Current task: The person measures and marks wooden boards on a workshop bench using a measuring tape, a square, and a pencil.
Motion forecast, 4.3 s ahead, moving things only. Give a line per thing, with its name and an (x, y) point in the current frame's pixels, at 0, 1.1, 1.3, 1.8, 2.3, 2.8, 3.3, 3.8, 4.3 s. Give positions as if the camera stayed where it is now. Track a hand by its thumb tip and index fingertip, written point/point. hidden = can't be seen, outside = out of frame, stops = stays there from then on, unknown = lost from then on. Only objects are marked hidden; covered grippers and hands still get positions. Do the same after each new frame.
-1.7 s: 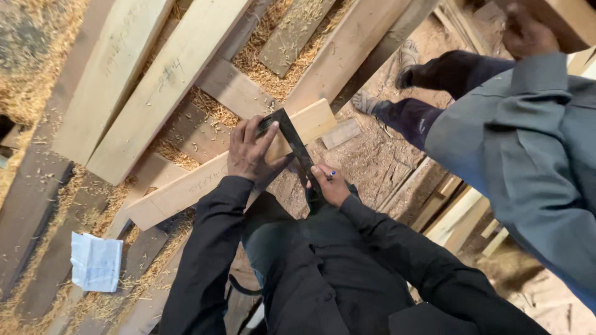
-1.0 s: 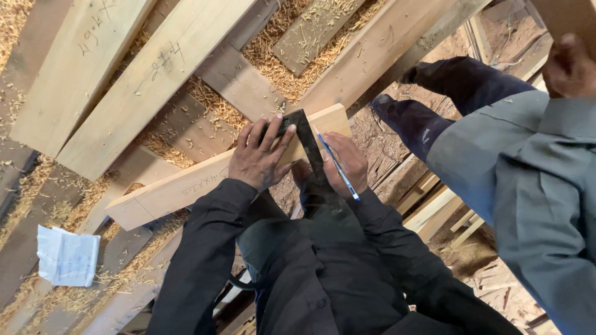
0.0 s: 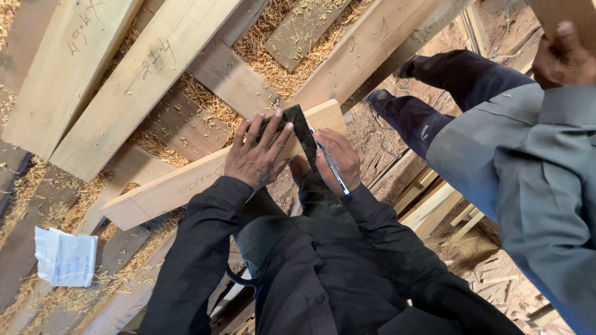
black metal try square: (305, 138) (308, 138) (319, 110) (415, 126) (386, 125) (327, 125) (312, 106) (301, 91) (309, 101)
blue and white pen: (332, 165) (341, 161) (342, 150) (418, 176) (397, 168) (395, 168) (340, 159) (319, 140) (338, 149)
pale wooden board with cross lines: (223, 167) (223, 170) (216, 164) (238, 139) (215, 132) (240, 178) (240, 178) (266, 190) (270, 191)
left hand: (286, 163)/(289, 124) (291, 155)/(291, 120) (283, 151)/(275, 118) (253, 123)/(234, 93) (258, 126)/(235, 84) (303, 143)/(291, 138) (306, 148)/(299, 123) (304, 173)/(316, 132) (301, 169)/(321, 139)
right hand: (321, 150)/(317, 134) (326, 161)/(323, 158) (333, 141)/(328, 142) (417, 161)/(402, 164) (392, 157)/(381, 163) (404, 146)/(402, 140) (326, 155)/(327, 167) (307, 141)/(302, 147) (328, 153)/(318, 150)

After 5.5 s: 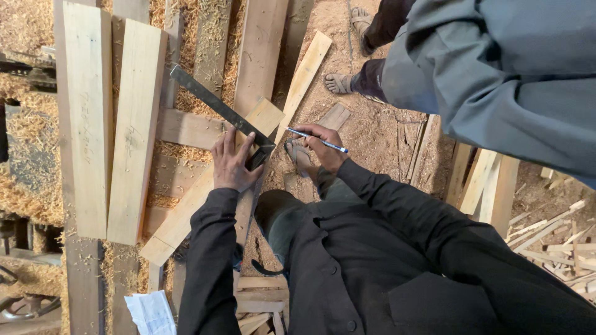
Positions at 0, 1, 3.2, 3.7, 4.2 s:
black metal try square: (226, 114) (223, 113) (367, 282) (371, 261) (374, 224)
blue and white pen: (317, 140) (297, 151) (371, 331) hidden hidden
pale wooden board with cross lines: (212, 184) (202, 188) (189, 162) (197, 163) (202, 184)
left hand: (261, 167)/(252, 133) (256, 166)/(249, 136) (202, 217)/(177, 197) (187, 229)/(141, 207) (189, 228)/(180, 214)
right hand: (310, 138)/(297, 127) (285, 146)/(275, 137) (368, 296)/(368, 301) (373, 272)/(371, 280) (379, 238)/(383, 248)

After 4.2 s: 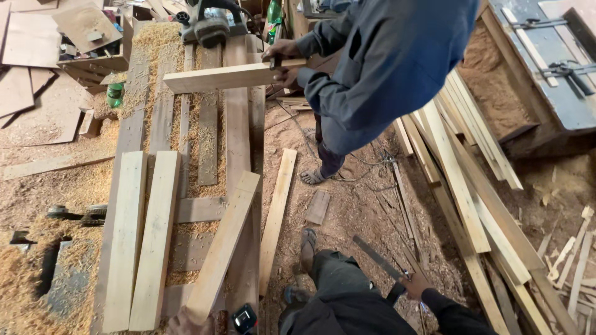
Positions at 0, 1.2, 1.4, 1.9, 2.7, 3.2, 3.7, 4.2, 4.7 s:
black metal try square: (382, 262) (366, 200) (358, 193) (340, 191) (340, 183) (344, 185) (362, 209) (371, 215) (361, 201)
pale wooden board with cross lines: (222, 249) (233, 186) (230, 188) (232, 179) (238, 177) (234, 180) (214, 212) (216, 211) (201, 181)
left hand: (217, 304)/(208, 286) (224, 191)/(215, 194) (222, 197)/(211, 198) (224, 193)/(212, 193) (227, 190)/(217, 192) (223, 193)/(211, 194) (221, 248)/(190, 240) (216, 257)/(185, 244) (210, 204)/(214, 220)
right hand: (392, 274)/(401, 285) (365, 204)/(368, 215) (358, 200)/(360, 210) (345, 197)/(347, 208) (343, 187)/(345, 197) (347, 189)/(351, 199) (366, 213)/(371, 224) (373, 220)/(380, 234) (361, 204)/(363, 217)

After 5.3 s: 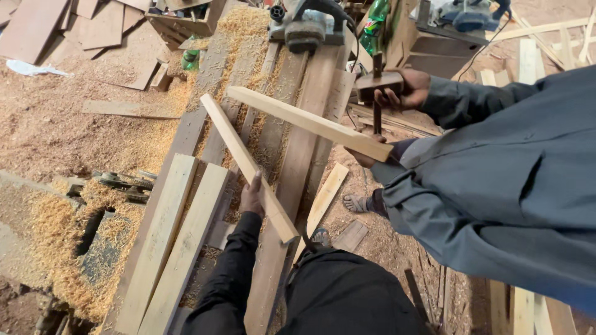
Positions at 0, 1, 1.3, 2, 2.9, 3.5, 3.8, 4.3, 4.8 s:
black metal try square: (416, 296) (413, 290) (408, 287) (394, 279) (390, 285) (425, 310) (431, 334) (408, 319) (312, 290)
blue and white pen: hidden hidden hidden hidden (430, 304) (457, 324) outside (448, 325) (381, 285)
pale wooden board with cross lines: (250, 167) (251, 132) stops
pale wooden board marked 2x4: (186, 251) (186, 251) (188, 240) (159, 244) (175, 257) (222, 288) (233, 303) (226, 299) (231, 293)
pale greenish wooden board: (156, 242) (156, 242) (156, 242) (156, 242) (164, 256) (211, 283) (224, 293) (220, 288) (222, 286)
left hand: (257, 174)/(261, 177) (232, 184)/(211, 181) (204, 256)/(175, 253) (160, 266)/(146, 261) (191, 263)/(164, 258) (226, 309)/(203, 306) (241, 307)/(219, 298) (238, 304)/(208, 287) outside
right hand: (413, 286)/(413, 298) (416, 304)/(418, 310) (405, 301)/(412, 311) (407, 285)/(408, 293) (405, 294)/(412, 304) (436, 317)/(442, 328) outside (424, 316)/(438, 325) (359, 280)/(359, 281)

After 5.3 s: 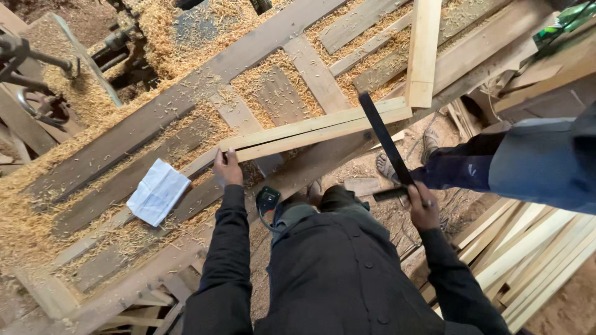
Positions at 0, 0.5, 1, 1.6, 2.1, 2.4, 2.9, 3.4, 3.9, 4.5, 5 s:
black metal try square: (388, 146) (321, 53) (321, 46) stops
blue and white pen: (427, 204) (356, 89) (446, 103) (371, 140) (285, 172) (302, 169) (308, 156) (290, 170) (348, 126) (355, 120) (297, 109)
pale wooden board marked 2x4: (321, 135) (314, 141) (316, 148) (318, 138) stops
pale greenish wooden board: (317, 125) (311, 130) (313, 137) (316, 125) stops
black and red tape measure: (267, 199) (267, 199) (267, 199) (260, 189) (271, 184) (285, 180) (312, 175) (290, 164) (360, 123) (360, 118) (358, 122)
left hand: (230, 148)/(221, 147) (224, 151)/(217, 150) (230, 156)/(224, 155) (275, 195)/(245, 179) (274, 200)/(258, 177) (265, 191)/(265, 185) (298, 173)/(297, 169) (268, 168)/(272, 172) (215, 145)/(220, 153) (301, 151)/(284, 129) (305, 157)/(291, 133)
right hand: (411, 187)/(408, 188) (344, 76)/(342, 83) (441, 93)/(433, 100) (358, 144)/(358, 142) (274, 185)/(271, 181) (291, 180)/(290, 173) (306, 190)/(300, 160) (288, 176)/(285, 161) (341, 133)/(352, 119) (341, 128)/(359, 113) (293, 93)/(282, 107)

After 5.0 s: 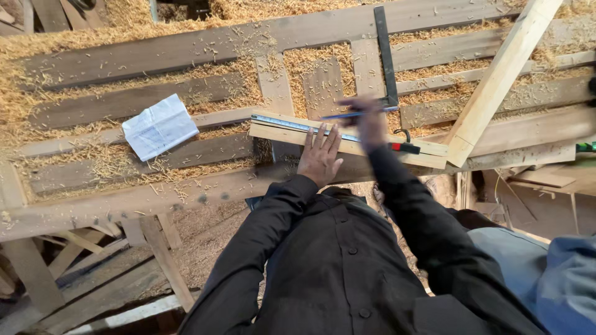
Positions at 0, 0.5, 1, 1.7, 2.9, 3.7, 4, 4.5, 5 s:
blue and white pen: (359, 114) (308, 120) (306, 123) (308, 123) (447, 166) (477, 176) (481, 171) (475, 164) (473, 168)
black and red tape measure: (404, 148) (402, 144) (400, 144) (402, 144) (443, 158) (474, 165) (475, 162) (467, 158) (466, 164)
left hand: (342, 161)/(338, 133) (334, 159)/(334, 137) (332, 161)/(334, 135) (334, 161)/(334, 137) (337, 161)/(338, 130) (330, 161)/(332, 131) (328, 160)/(330, 131) (329, 161)/(327, 131) (328, 160)/(324, 132)
right hand: (363, 96)/(343, 104) (288, 120)/(285, 116) (286, 123)/(283, 119) (287, 123)/(284, 120) (435, 159)/(444, 152) (470, 168)/(470, 158) (465, 161)/(479, 161) (456, 156)/(473, 159) (459, 154)/(468, 157)

